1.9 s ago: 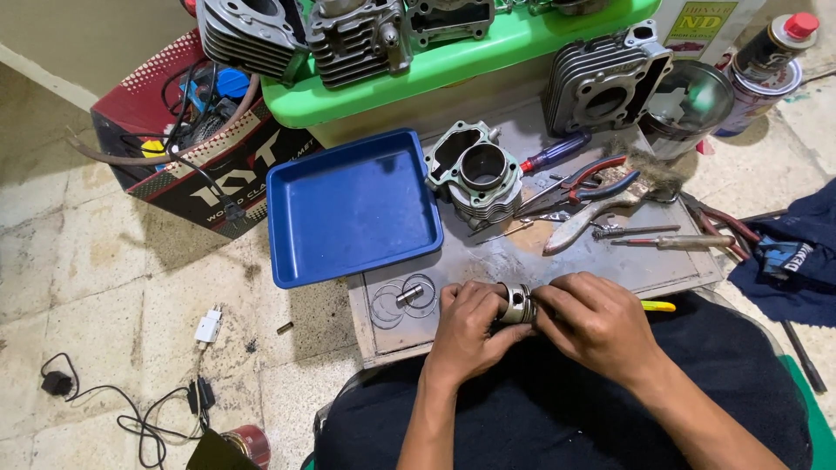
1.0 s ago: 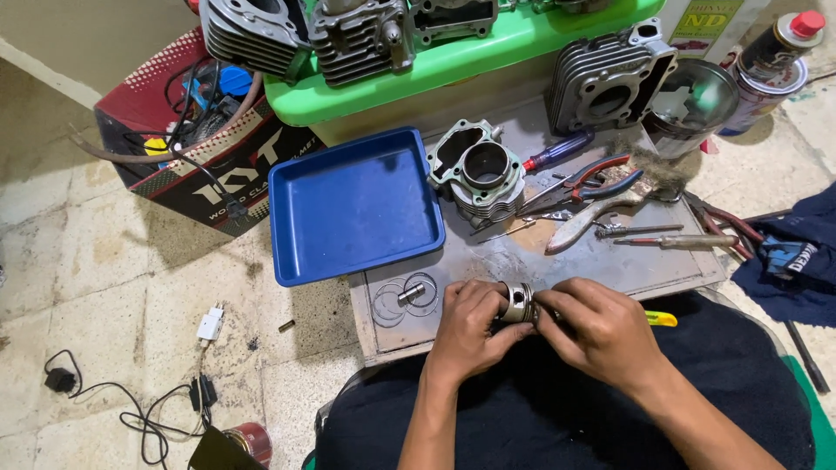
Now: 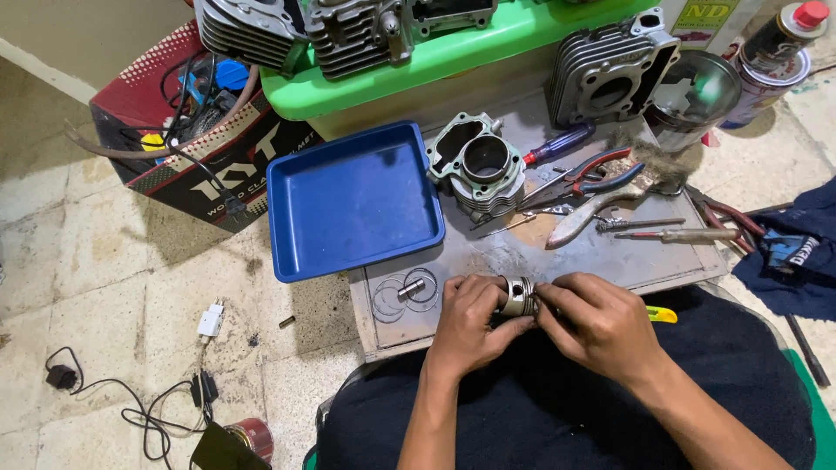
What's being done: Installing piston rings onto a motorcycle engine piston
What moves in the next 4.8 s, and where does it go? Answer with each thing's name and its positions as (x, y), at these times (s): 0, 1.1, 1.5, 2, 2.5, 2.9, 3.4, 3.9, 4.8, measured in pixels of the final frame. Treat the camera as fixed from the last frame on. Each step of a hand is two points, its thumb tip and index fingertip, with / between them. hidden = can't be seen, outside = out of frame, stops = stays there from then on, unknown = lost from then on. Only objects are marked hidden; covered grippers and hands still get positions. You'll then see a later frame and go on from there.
yellow utility knife: (654, 313) (656, 311) (653, 312) (656, 309) (653, 309) (654, 304) (653, 303) stops
left hand: (531, 322)/(502, 308) (539, 325)/(504, 312) (537, 319)/(503, 318) (533, 323)/(507, 319) (529, 322)/(514, 282) (531, 319)/(514, 279) (526, 318)/(514, 281) (524, 317)/(516, 285) (523, 318)/(518, 287)

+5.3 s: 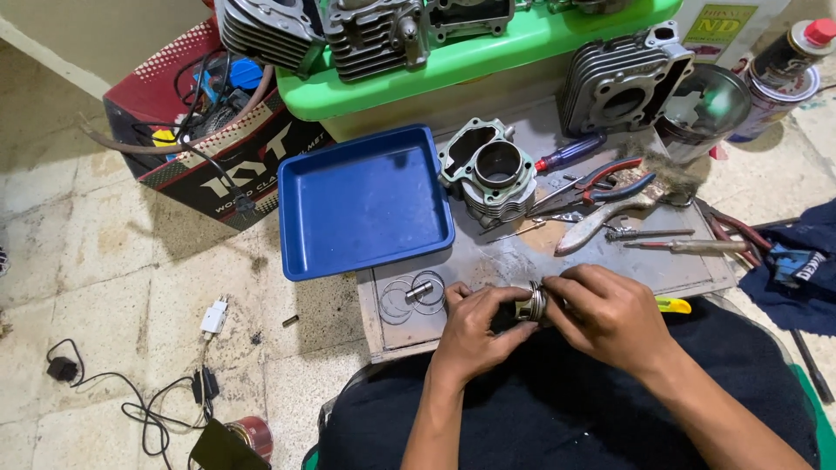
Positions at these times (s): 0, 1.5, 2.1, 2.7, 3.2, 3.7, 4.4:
left hand: (532, 323)/(529, 295) (529, 323)/(514, 278) (530, 323)/(518, 280) (531, 322)/(522, 282) (521, 325)/(522, 286) (529, 324)/(516, 271) (531, 331)/(523, 282)
right hand: (546, 292)/(548, 289) (541, 297)/(542, 290) (541, 298)/(542, 289) (538, 301)/(542, 293) (540, 311)/(540, 295) (541, 323)/(540, 306) (551, 309)/(547, 289)

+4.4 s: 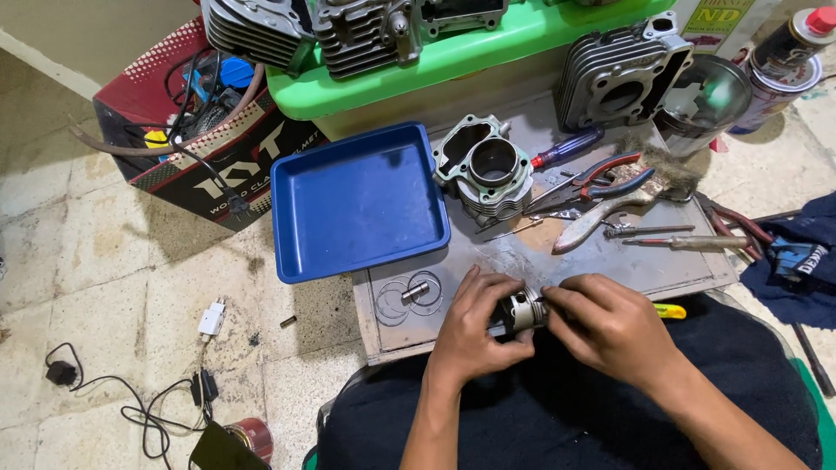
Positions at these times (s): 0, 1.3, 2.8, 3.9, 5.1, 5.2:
yellow utility knife: (664, 311) hidden hidden (613, 410) stops
left hand: (528, 332)/(520, 283) (528, 323)/(502, 293) (526, 327)/(506, 283) (532, 320)/(507, 283) (523, 326)/(515, 287) (534, 325)/(519, 284)
right hand: (548, 310)/(544, 290) (539, 327)/(543, 311) (537, 328)/(534, 304) (544, 317)/(547, 301) stops

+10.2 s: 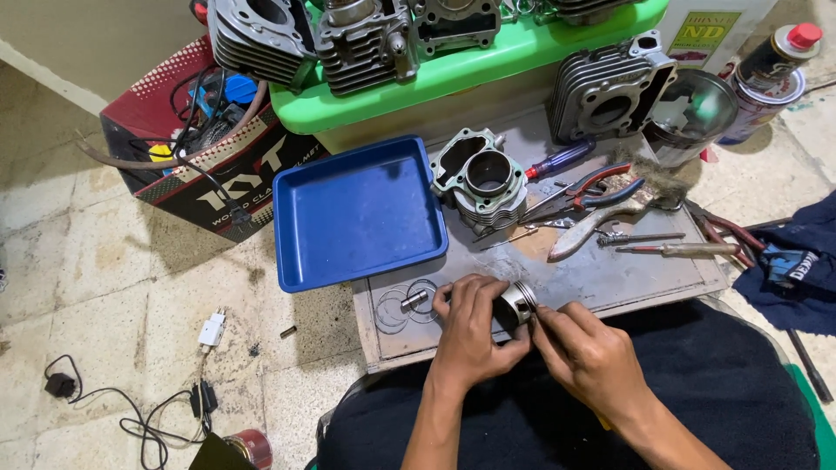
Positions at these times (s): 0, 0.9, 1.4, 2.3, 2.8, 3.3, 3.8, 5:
metal engine piston: (515, 305) (515, 305) (509, 300) (504, 289) (493, 289) (480, 287) stops
yellow utility knife: (605, 423) (602, 422) (593, 404) (569, 274) (665, 280) stops
worn wooden-handled paintbrush: (619, 209) (619, 209) (619, 209) (619, 209) (628, 211) (609, 218) (638, 173) (594, 259)
left hand: (524, 327)/(507, 287) (522, 329)/(509, 290) (517, 323)/(497, 286) (519, 311)/(486, 289) (509, 309)/(473, 266) (497, 305)/(466, 270) (494, 305)/(465, 259) (490, 311)/(461, 266)
right hand: (535, 326)/(537, 309) (532, 325)/(535, 310) (542, 315)/(542, 297) (587, 286)/(574, 269) (605, 252)/(578, 217) (599, 243)/(593, 213) (624, 193)/(624, 155) (568, 260)/(569, 236)

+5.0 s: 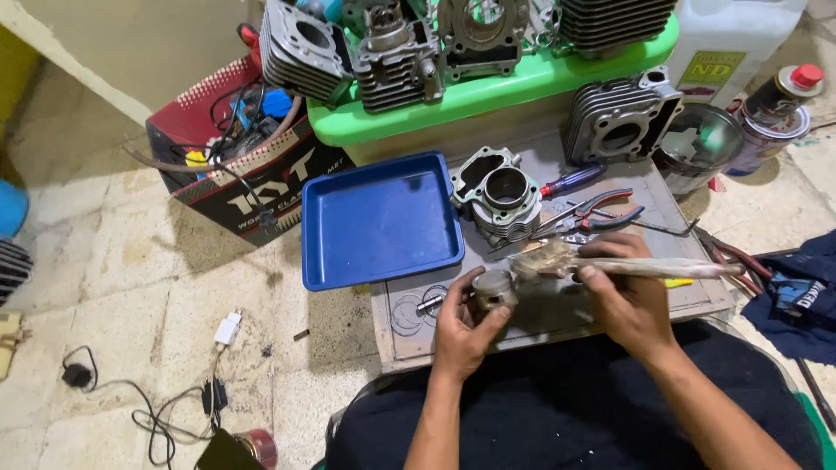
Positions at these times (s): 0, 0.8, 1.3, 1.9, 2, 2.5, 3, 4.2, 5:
metal engine piston: (494, 291) (485, 282) (485, 275) (489, 281) (485, 275) (488, 281) (490, 282) (495, 292) (495, 300)
worn wooden-handled paintbrush: (607, 266) (607, 271) (589, 251) (580, 265) (586, 257) (597, 271) (596, 298) (598, 262) (582, 320)
left hand: (506, 316)/(479, 273) (484, 297)/(471, 272) (484, 287)/(476, 257) (474, 274)/(488, 256) (471, 278)/(485, 260) (476, 274)/(501, 260) (475, 277)/(500, 265) (520, 322)/(490, 267) (538, 328)/(500, 279)
right hand: (582, 269)/(583, 247) (591, 270)/(585, 254) (565, 255)/(549, 238) (552, 266)/(537, 245) (556, 259)/(546, 243) (562, 269)/(547, 250) (562, 308)/(550, 275) (567, 272)/(562, 254) (547, 338)/(528, 296)

